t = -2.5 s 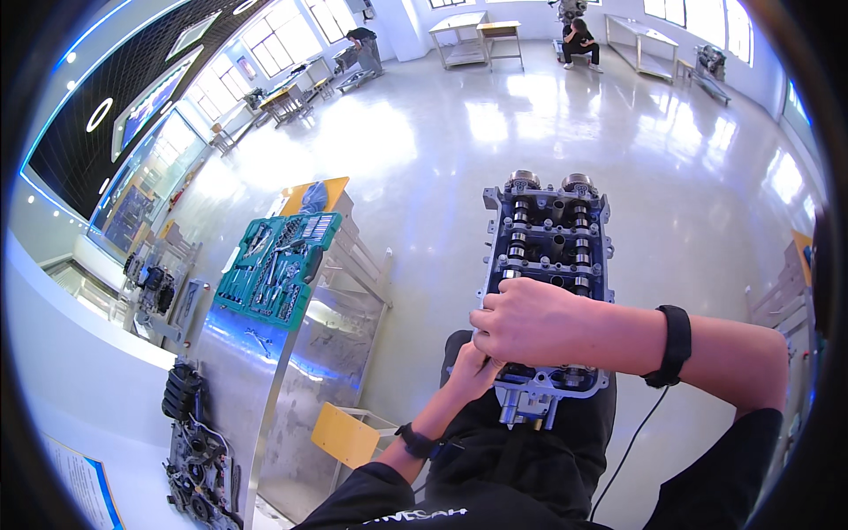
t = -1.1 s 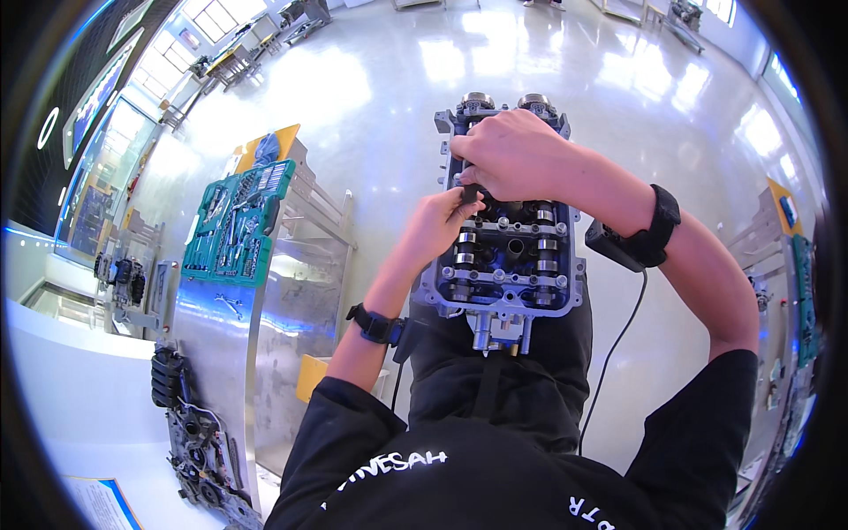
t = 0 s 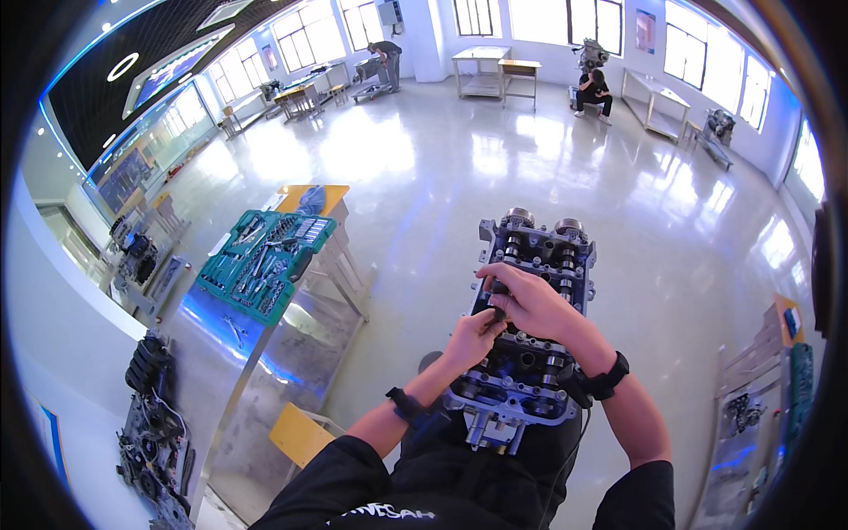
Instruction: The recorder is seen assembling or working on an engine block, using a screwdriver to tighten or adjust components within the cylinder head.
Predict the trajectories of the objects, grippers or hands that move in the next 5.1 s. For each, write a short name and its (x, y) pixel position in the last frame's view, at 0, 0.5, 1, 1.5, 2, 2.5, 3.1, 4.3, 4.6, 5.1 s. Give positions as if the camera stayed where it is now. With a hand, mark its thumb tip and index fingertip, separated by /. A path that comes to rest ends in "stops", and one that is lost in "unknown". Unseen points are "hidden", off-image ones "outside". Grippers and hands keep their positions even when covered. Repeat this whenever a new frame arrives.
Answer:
right hand: (499, 294)/(485, 269) (500, 319)/(490, 302) (484, 324)/(489, 303) (494, 317)/(496, 302) (493, 319)/(501, 300) (516, 303)/(486, 291) (499, 294)/(519, 283) (490, 287)/(525, 287) (502, 300)/(508, 290) (513, 298)/(511, 289)

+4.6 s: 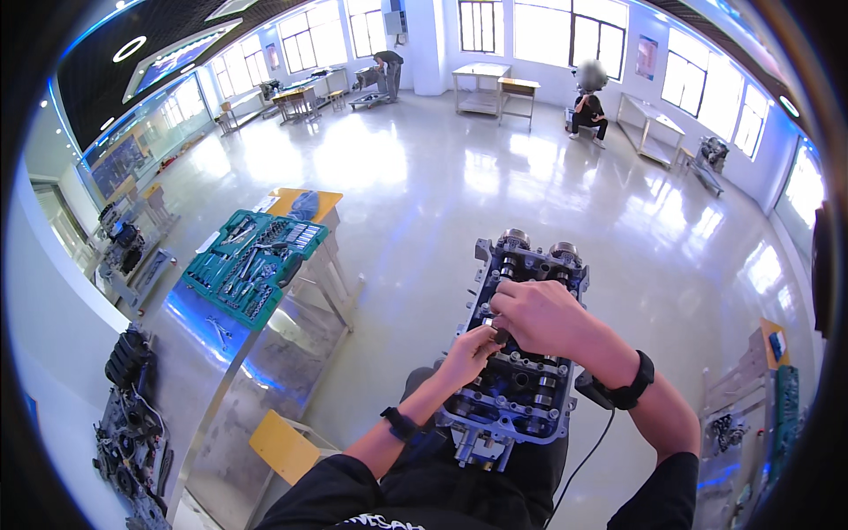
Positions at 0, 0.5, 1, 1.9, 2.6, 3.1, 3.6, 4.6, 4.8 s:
left hand: (495, 341)/(499, 338) (504, 342)/(502, 337) (496, 338)/(500, 337) (495, 346)/(499, 333) (491, 340)/(492, 334) (497, 339)/(493, 334) (496, 338)/(498, 319) (504, 339)/(503, 332) (501, 339)/(503, 334)
right hand: (504, 318)/(510, 309) (513, 317)/(512, 308) (496, 322)/(505, 308) (495, 322)/(500, 307) (502, 333)/(498, 310) (506, 315)/(505, 300) (523, 312)/(516, 300) stops

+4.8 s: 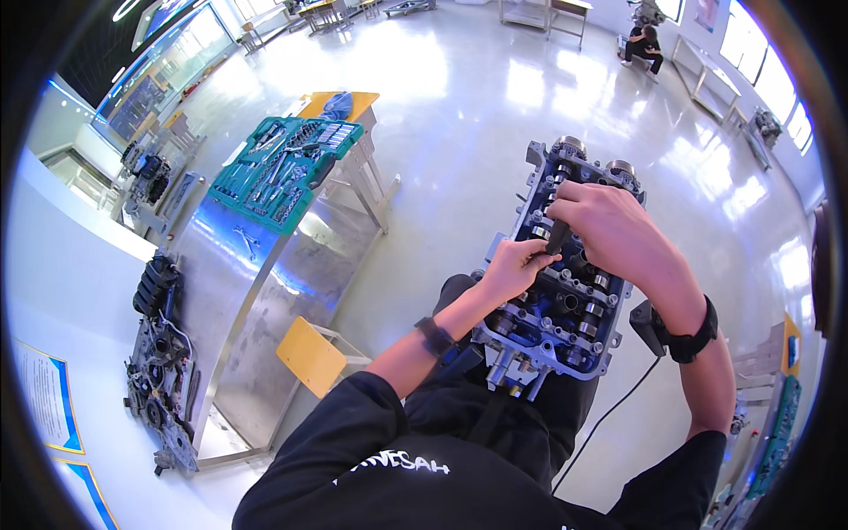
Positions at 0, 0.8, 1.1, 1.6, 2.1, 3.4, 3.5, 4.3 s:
right hand: (586, 228)/(567, 211) (575, 230)/(573, 213) (574, 229)/(575, 214) (536, 210)/(572, 210) (580, 232)/(567, 214) (574, 235)/(568, 218) (574, 234)/(569, 217) (583, 227)/(571, 216)

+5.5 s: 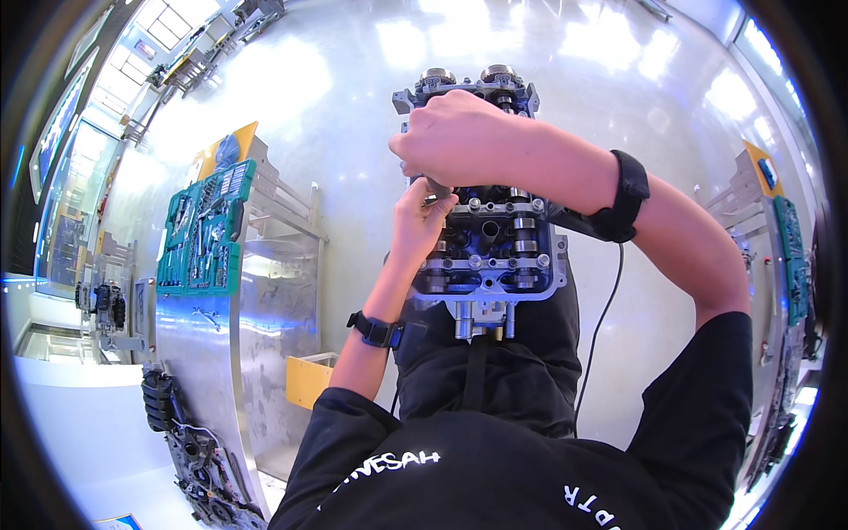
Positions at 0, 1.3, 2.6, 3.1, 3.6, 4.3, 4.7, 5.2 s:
left hand: (452, 192)/(450, 183) (457, 188)/(460, 175) (452, 189)/(457, 179) (452, 188)/(448, 172) (441, 184)/(451, 178) (442, 193)/(442, 185) (426, 190)/(431, 177) (432, 194)/(415, 167)
right hand: (437, 163)/(437, 150) (467, 159)/(444, 157) (455, 161)/(452, 145) (427, 160)/(462, 149) (461, 176)/(443, 168) (424, 173)/(424, 151) (415, 168)/(417, 155) (430, 172)/(432, 168)

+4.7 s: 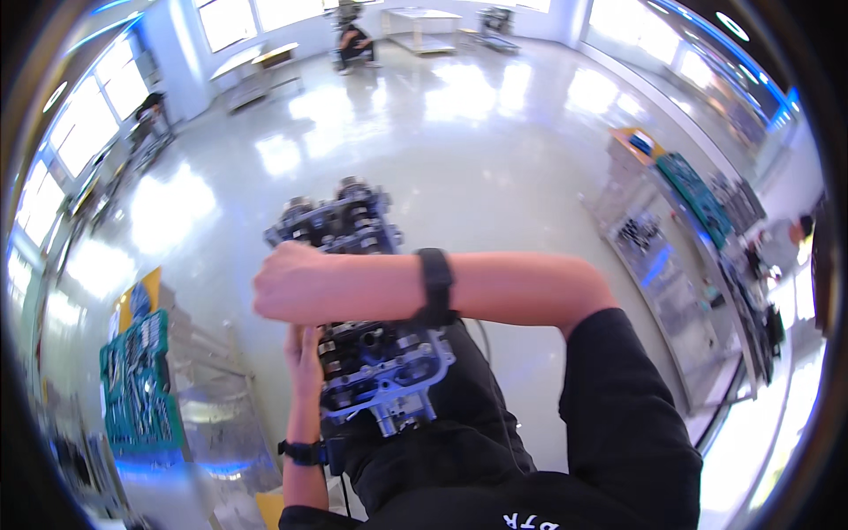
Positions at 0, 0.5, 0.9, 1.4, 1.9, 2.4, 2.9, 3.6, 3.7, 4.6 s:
black-handled socket screwdriver: hidden hidden hidden hidden (319, 316) (309, 251) (307, 262) (307, 268) (305, 267) (302, 258)
left hand: (309, 320)/(311, 307) (316, 321)/(295, 301) (310, 320)/(308, 309) (321, 319)/(317, 302) (321, 316)/(321, 303) (285, 313)/(300, 298) (285, 316)/(299, 308) (300, 315)/(307, 309) (302, 316)/(307, 309) unknown
right hand: (286, 311)/(283, 299) (300, 310)/(299, 307) (291, 303)/(291, 300) (305, 308)/(294, 301) (314, 308)/(300, 294) (308, 237)/(295, 234) (306, 246)/(294, 244) (299, 259)/(310, 232) (296, 255)/(304, 234) (291, 239)/(301, 229)

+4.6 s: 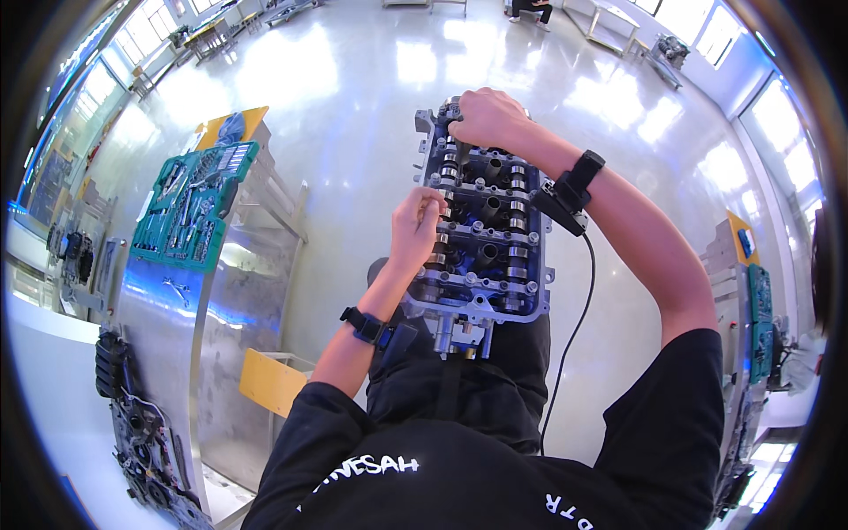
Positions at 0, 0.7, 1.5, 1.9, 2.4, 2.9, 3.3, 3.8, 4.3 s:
black-handled socket screwdriver: (462, 148) (534, 130) (518, 131) (518, 132) (520, 130) (530, 142) (538, 129) (531, 168) (530, 273)
right hand: (464, 126)/(474, 124) (543, 110)/(552, 115) (520, 105)/(526, 105) (522, 111)/(523, 100) (524, 93)/(527, 96) (527, 134)/(531, 124) (531, 119)/(538, 110) (545, 161)/(547, 159) (529, 282)/(526, 266)

